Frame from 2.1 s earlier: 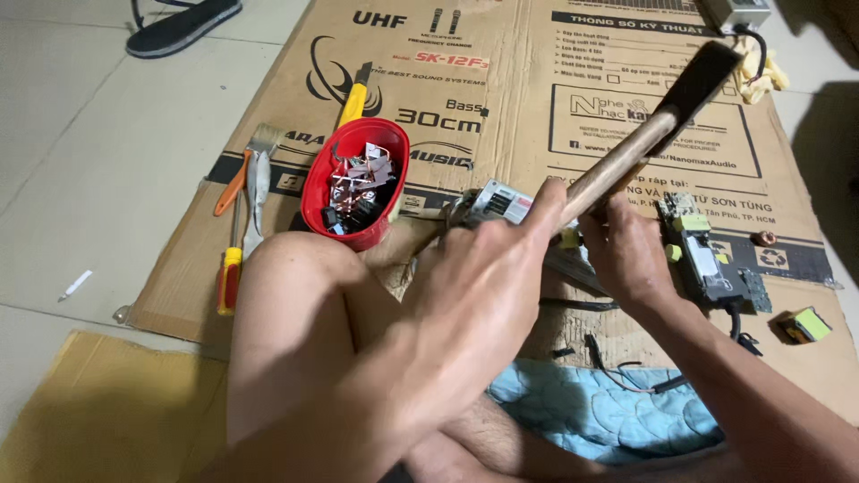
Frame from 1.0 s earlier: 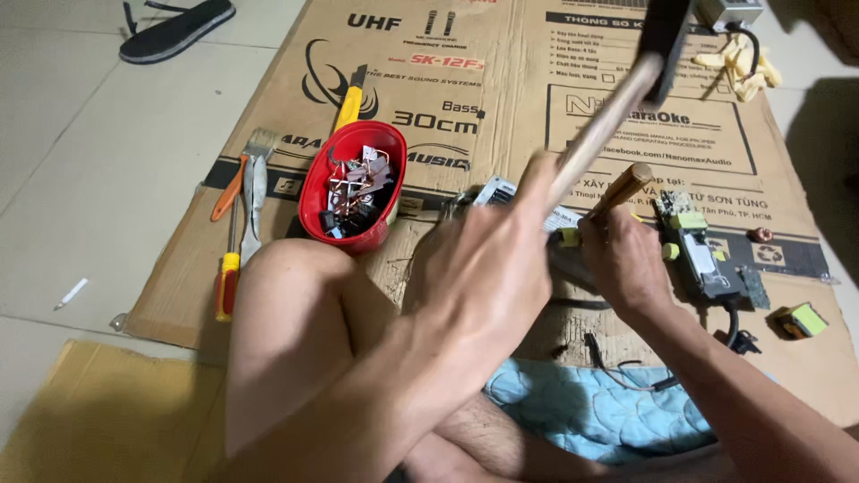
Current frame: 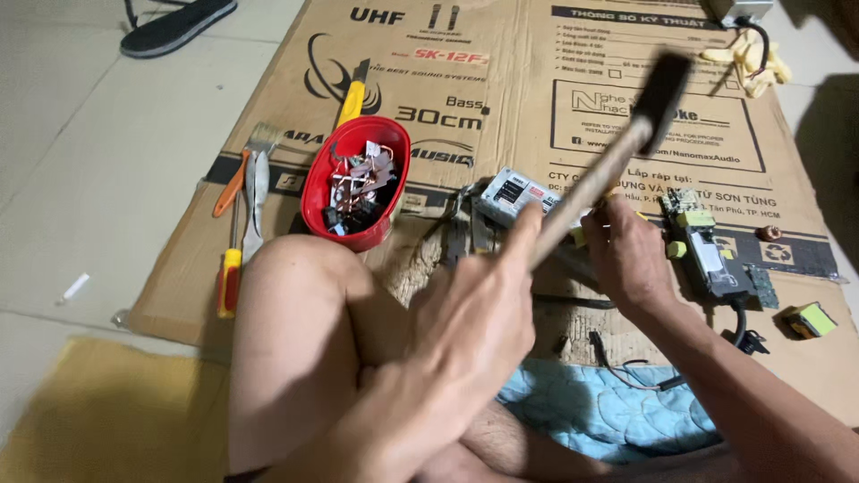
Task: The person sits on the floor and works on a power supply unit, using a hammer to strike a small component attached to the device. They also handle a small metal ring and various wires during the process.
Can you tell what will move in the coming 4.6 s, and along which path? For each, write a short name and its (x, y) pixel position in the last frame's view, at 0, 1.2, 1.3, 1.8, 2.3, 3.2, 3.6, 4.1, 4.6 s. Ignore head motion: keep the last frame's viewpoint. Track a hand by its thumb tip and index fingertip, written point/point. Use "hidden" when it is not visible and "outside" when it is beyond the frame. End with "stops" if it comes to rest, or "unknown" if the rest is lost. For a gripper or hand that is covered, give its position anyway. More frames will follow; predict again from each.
wooden-handled hammer: (608, 168) (472, 210) stops
amber-handled screwdriver: hidden (640, 212) (639, 215) (655, 213) (603, 248) (599, 272) (596, 272) (595, 269) (609, 267)
small yellow-taped transformer: (580, 236) (567, 255) (565, 255) (566, 250) (565, 257) (575, 283) (570, 285) (577, 283) (589, 273)
left hand: (521, 272)/(528, 198) (561, 267)/(561, 245) (561, 264)/(561, 243) (577, 259)/(562, 260) (566, 269)/(558, 244) (554, 282)/(562, 274) (556, 289)/(557, 277) (571, 286)/(560, 277) (580, 284)/(577, 262)
right hand: (592, 217)/(602, 227) (594, 230)/(595, 242) (593, 231)/(595, 240) (639, 194)/(615, 213) (583, 240)/(569, 264) (583, 275)/(575, 290) (578, 277)/(574, 289) (584, 277)/(583, 290) (601, 265)/(592, 282)

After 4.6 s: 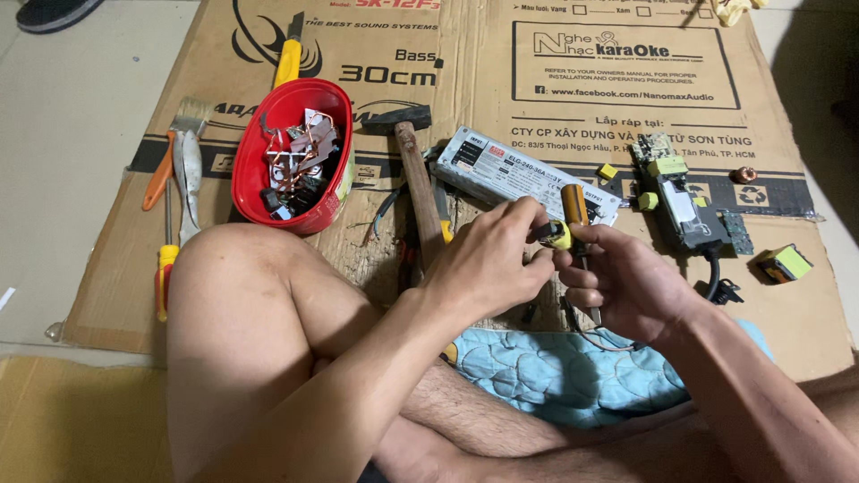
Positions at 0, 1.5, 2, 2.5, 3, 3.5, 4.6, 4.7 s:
wooden-handled hammer: (416, 177) (416, 177) (416, 177) (416, 177) (393, 163) stops
amber-handled screwdriver: (578, 225) (586, 223) (578, 224) (577, 205) (627, 236) (610, 195) (606, 158) (599, 155)
small yellow-taped transformer: (556, 235) (542, 229) (539, 228) (481, 253) (448, 241) (525, 203) stops
silver power supply unit: (525, 181) (525, 181) (525, 181) (523, 181) (554, 216) (570, 224) (546, 227) (546, 227)
left hand: (544, 249)/(541, 224) (538, 242)/(528, 222) (545, 241)/(527, 230) (463, 272)/(475, 241) (420, 243)/(442, 243) (521, 218)/(521, 195) (519, 213)/(528, 194) (517, 212)/(527, 191)
right hand: (570, 224)/(561, 243) (556, 240)/(553, 232) (551, 225)/(552, 249) (555, 240)/(587, 216) (604, 269)/(604, 223) (601, 228)/(607, 204) (561, 163)/(561, 157) (565, 168)/(568, 169)

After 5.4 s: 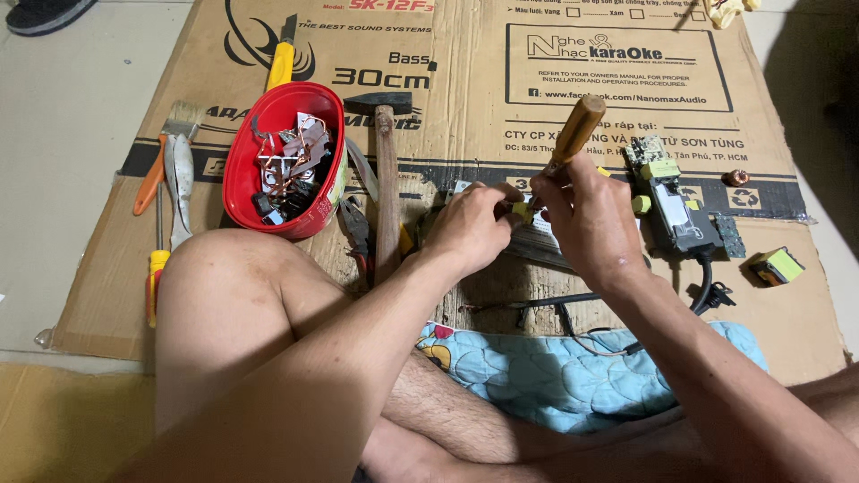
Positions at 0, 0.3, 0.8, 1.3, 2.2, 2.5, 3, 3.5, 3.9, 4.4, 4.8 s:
wooden-handled hammer: (387, 173) (387, 173) (387, 173) (393, 171) (583, 84) (538, 85) (559, 103) (528, 143) (489, 122) (414, 152) (417, 191)
amber-handled screwdriver: (561, 156) (552, 161) (557, 175) (558, 176) (564, 164) (556, 167) (570, 165) (560, 172) (552, 177) (542, 176) (498, 224)
left hand: (508, 217)/(510, 194) (514, 218)/(522, 197) (484, 208)/(483, 176) (430, 184)/(429, 189) (484, 290)/(446, 267) (473, 275)/(433, 279) (476, 318)/(435, 270) (471, 316)/(435, 318) (451, 277)/(436, 295) (426, 208)/(420, 216) (492, 261)/(471, 248)
right hand: (542, 182)/(555, 180) (534, 188)/(551, 185) (536, 199)/(550, 196) (535, 199)/(553, 198) (540, 189)/(548, 192) (535, 194)/(551, 192) (543, 193)/(548, 193) (548, 212)/(545, 210) (536, 203)/(547, 205) (524, 208)/(537, 201) (497, 232)/(496, 220)

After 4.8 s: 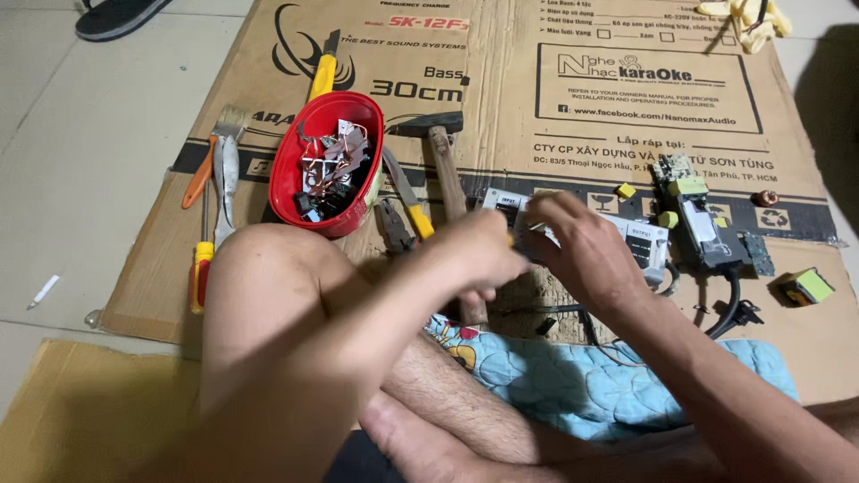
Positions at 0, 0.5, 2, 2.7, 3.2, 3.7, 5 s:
amber-handled screwdriver: (526, 231) (536, 242) (552, 287) (575, 277) (537, 257) (546, 265) (531, 252)
small yellow-taped transformer: (554, 221) (560, 217) (589, 278) (597, 254) (585, 232) (586, 243) (564, 239)
left hand: (521, 265)/(499, 253) (532, 244)/(539, 285) (542, 277)/(532, 331) (577, 281)/(570, 323) (532, 263)/(524, 284) (537, 269)/(531, 285) (528, 264)/(521, 263)
right hand: (525, 239)/(523, 227) (568, 184)/(535, 216) (576, 252)/(565, 281) (606, 239)/(578, 255) (567, 234)/(582, 212) (569, 254)/(590, 219) (565, 249)/(565, 222)

